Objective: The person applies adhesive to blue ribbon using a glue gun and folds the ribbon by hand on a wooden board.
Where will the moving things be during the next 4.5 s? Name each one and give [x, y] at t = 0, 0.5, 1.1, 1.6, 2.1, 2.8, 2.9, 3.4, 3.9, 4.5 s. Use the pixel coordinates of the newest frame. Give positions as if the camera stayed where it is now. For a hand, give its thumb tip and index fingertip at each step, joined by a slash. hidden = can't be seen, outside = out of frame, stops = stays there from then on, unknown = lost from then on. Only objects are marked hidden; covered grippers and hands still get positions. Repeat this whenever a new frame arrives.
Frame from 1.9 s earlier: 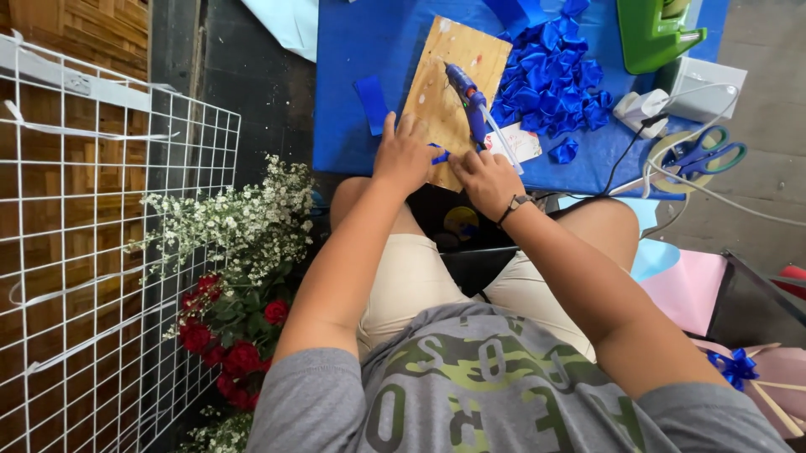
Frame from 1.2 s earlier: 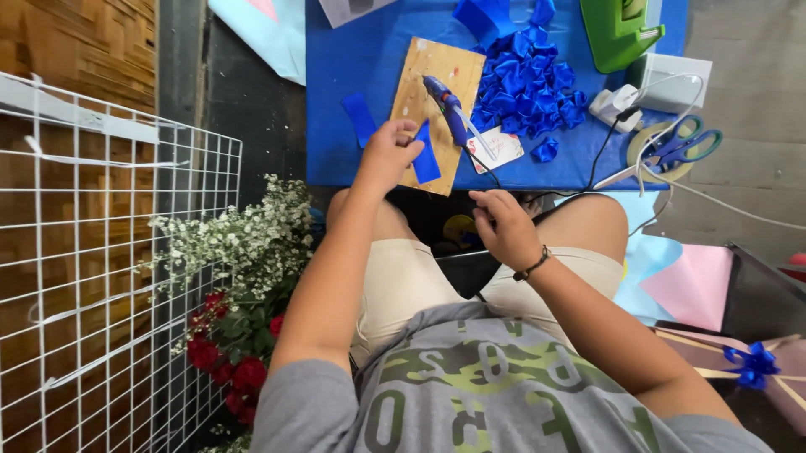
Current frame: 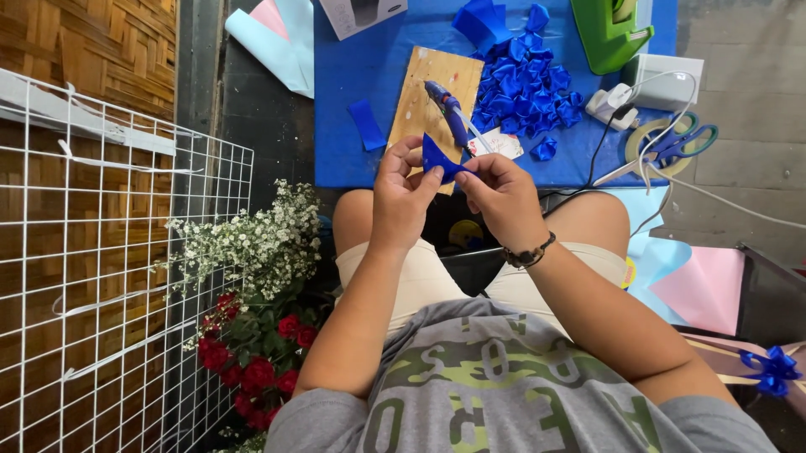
blue satin ribbon piece: [440, 160] [444, 152] [440, 150] [447, 146] [456, 147] [459, 152] stops
left hand: [440, 170]/[420, 136] [454, 172]/[424, 129] [447, 168]/[419, 119] [449, 169]/[425, 115] [456, 172]/[429, 109] [467, 177]/[439, 109] [467, 179]/[441, 113] [466, 177]/[442, 116] [457, 173]/[431, 117] [465, 175]/[444, 117]
right hand: [462, 176]/[463, 172] [464, 175]/[468, 173] [472, 179]/[465, 182] [470, 161]/[472, 160] [472, 157]/[474, 161] [479, 131]/[475, 123] [477, 131]/[477, 122] [482, 155]/[471, 160] [513, 135]/[497, 120] [472, 156]/[477, 162]

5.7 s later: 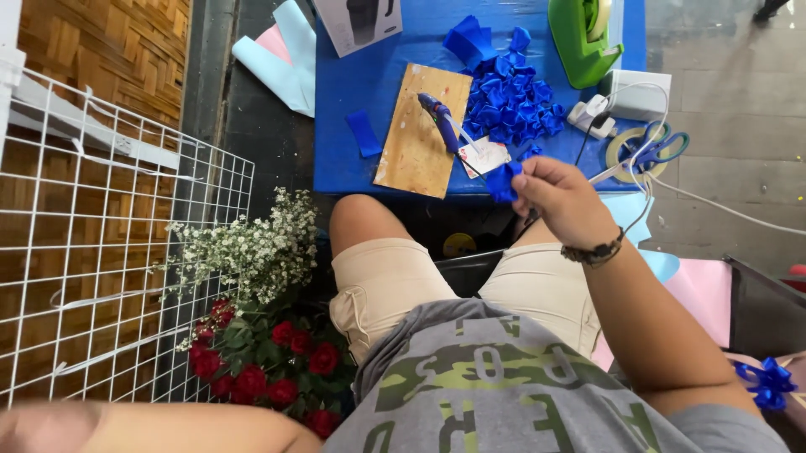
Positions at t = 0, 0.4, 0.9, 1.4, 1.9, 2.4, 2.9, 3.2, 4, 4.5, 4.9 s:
blue satin ribbon piece: [504, 181] [509, 204] [502, 204] [408, 232] [433, 210] [489, 200] [529, 152] [514, 169] [493, 198] stops
left hand: [29, 391]/outside [286, 281]/[244, 241] [310, 252]/[257, 183] [386, 282]/[383, 218] [373, 234]/[374, 222] [334, 228]/[333, 240] [300, 283]/[299, 267] [267, 288]/[252, 260] [483, 196]/[478, 195] [490, 205]/[480, 200] [441, 204]/[441, 211]
right hand: [515, 181]/[516, 188] [522, 203]/[518, 208] [516, 205]/[512, 207] [423, 230]/[423, 232] [447, 208]/[447, 212] [503, 198]/[501, 200] [539, 157]/[541, 162] [526, 175]/[529, 173] [512, 202]/[519, 164] [526, 201]/[525, 168] [513, 202]/[508, 199]

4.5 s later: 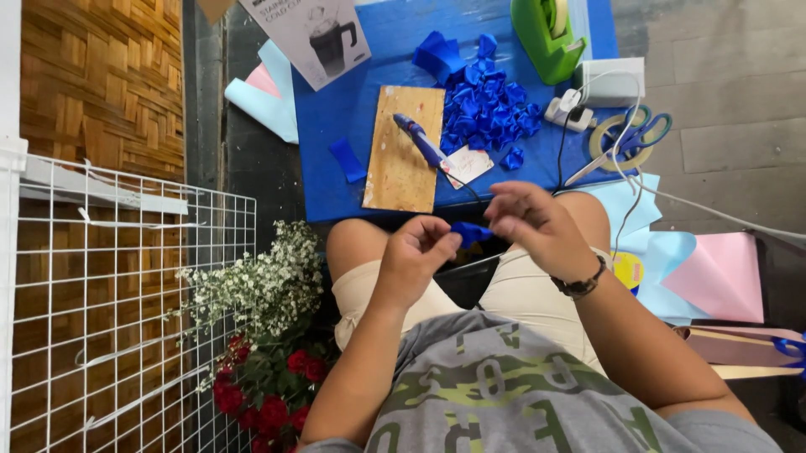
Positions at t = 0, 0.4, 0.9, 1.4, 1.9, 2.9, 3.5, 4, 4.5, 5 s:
blue satin ribbon piece: [470, 233] [470, 228] [491, 225] [481, 184] hidden hidden hidden hidden hidden hidden
blue satin ribbon piece: [346, 161] [346, 161] [346, 161] [346, 161] [346, 161] [346, 161] [346, 161] [346, 156] [377, 171] [381, 165]
left hand: [457, 235]/[448, 230] [407, 242]/[410, 247] [245, 368]/[258, 376] [259, 398]/[228, 412] [295, 336]/[293, 333] [320, 221]/[316, 210] [349, 178]/[347, 172] [351, 173]/[351, 170] [404, 191]/[400, 186] [406, 187]/[396, 169]
right hand: [496, 224]/[490, 191] [486, 225]/[481, 222] [499, 216]/[498, 220] [489, 173]/[490, 180] [472, 230]/[467, 230] [467, 257]/[465, 248] [491, 234]/[487, 228] [441, 164]/[452, 143] [413, 150]/[427, 151] [417, 162]/[424, 158]

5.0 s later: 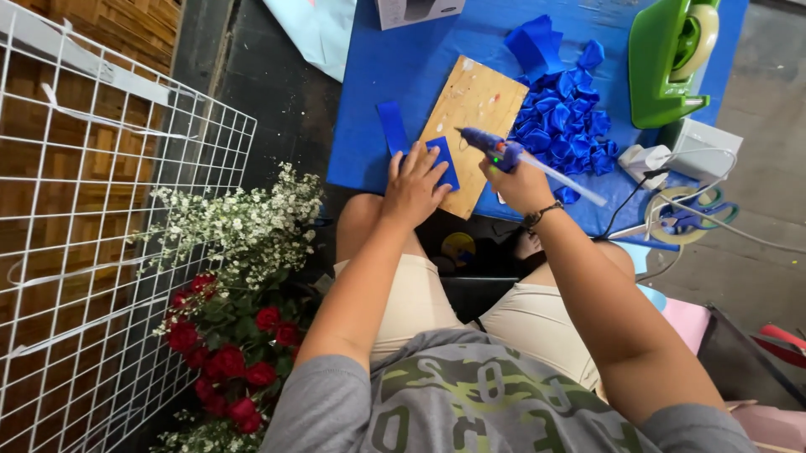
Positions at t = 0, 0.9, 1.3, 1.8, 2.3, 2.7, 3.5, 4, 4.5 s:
blue hot glue gun: [494, 147] [494, 166] [494, 168] [507, 168] [500, 165] [499, 160] [477, 152] stops
left hand: [449, 184]/[446, 161] [300, 192]/[254, 159] [298, 193]/[255, 147] [66, 334]/[68, 290] [298, 231]/[290, 218] [311, 230]/[313, 204] [439, 183]/[443, 160] stops
right hand: [480, 169]/[488, 166] [487, 185]/[493, 188] [487, 187]/[491, 191] [496, 184]/[504, 192] [492, 188]/[498, 192] [491, 185]/[497, 188] [465, 168]/[479, 158] [462, 165]/[481, 159] [469, 168]/[480, 159]

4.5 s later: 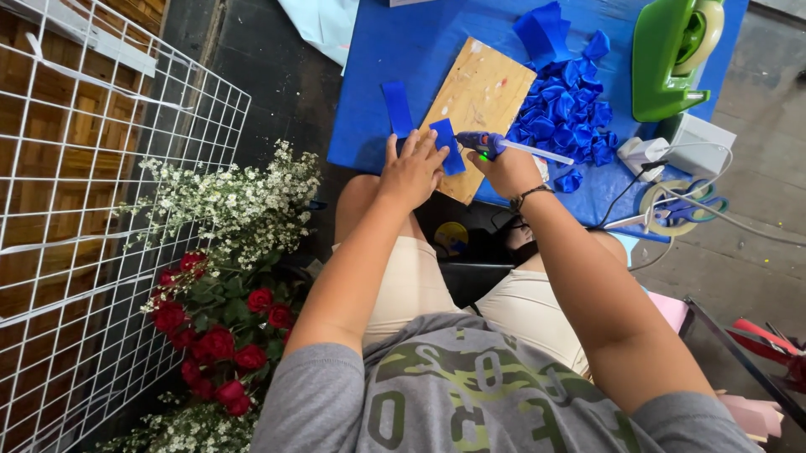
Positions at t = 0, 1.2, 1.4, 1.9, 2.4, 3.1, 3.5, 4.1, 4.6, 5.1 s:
blue satin ribbon piece: [447, 146] [450, 147] [452, 150] [451, 148] [461, 145] [443, 165] [439, 164] [434, 166] [431, 172] [432, 173]
blue hot glue gun: [481, 143] [505, 165] [525, 136] [497, 103] [488, 106] stops
left hand: [438, 175]/[446, 149] [441, 174]/[449, 147] [439, 175]/[447, 144] [444, 177]/[445, 173] [455, 174]/[453, 176] [424, 159]/[428, 158] [433, 152]/[436, 158] [429, 154]/[434, 163] [429, 156]/[434, 164] [429, 149]/[434, 163]
right hand: [472, 159]/[482, 151] [489, 181]/[496, 174] [509, 159]/[512, 155] [476, 123]/[487, 126] [510, 156]/[525, 135] [465, 155]/[466, 147] [458, 153]/[462, 149] [460, 166]/[456, 155] [458, 174]/[454, 173] [454, 176]/[450, 176]

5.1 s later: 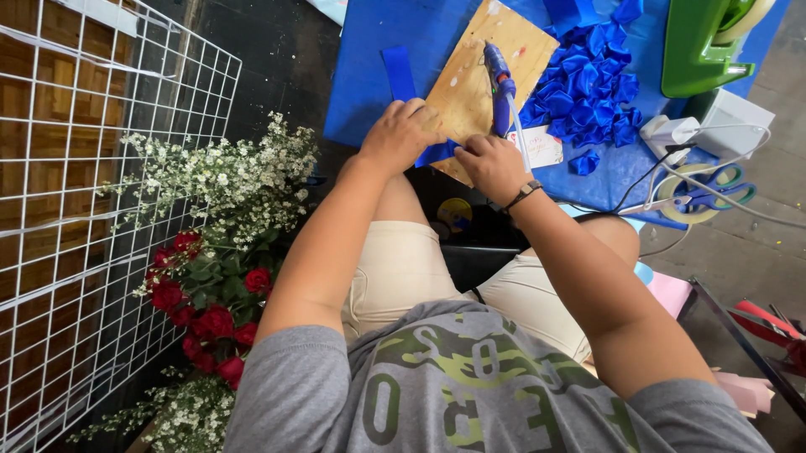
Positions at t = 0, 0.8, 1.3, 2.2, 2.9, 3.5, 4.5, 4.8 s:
blue satin ribbon piece: [437, 152] [446, 146] [448, 145] [486, 196] [504, 199] [512, 199] [520, 193] [532, 196]
left hand: [434, 123]/[440, 140] [439, 144]/[445, 148] [443, 139]/[446, 134] [479, 191]/[470, 156] [501, 213]/[492, 174] [512, 214]/[506, 174] [523, 218]/[517, 140] [529, 221]/[531, 145]
right hand: [461, 153]/[457, 153] [468, 158]/[457, 152] [491, 178]/[478, 163] [507, 226]/[501, 222] [519, 223]/[521, 208] [524, 224]/[531, 228] [563, 221]/[561, 212] [545, 232]/[545, 228]

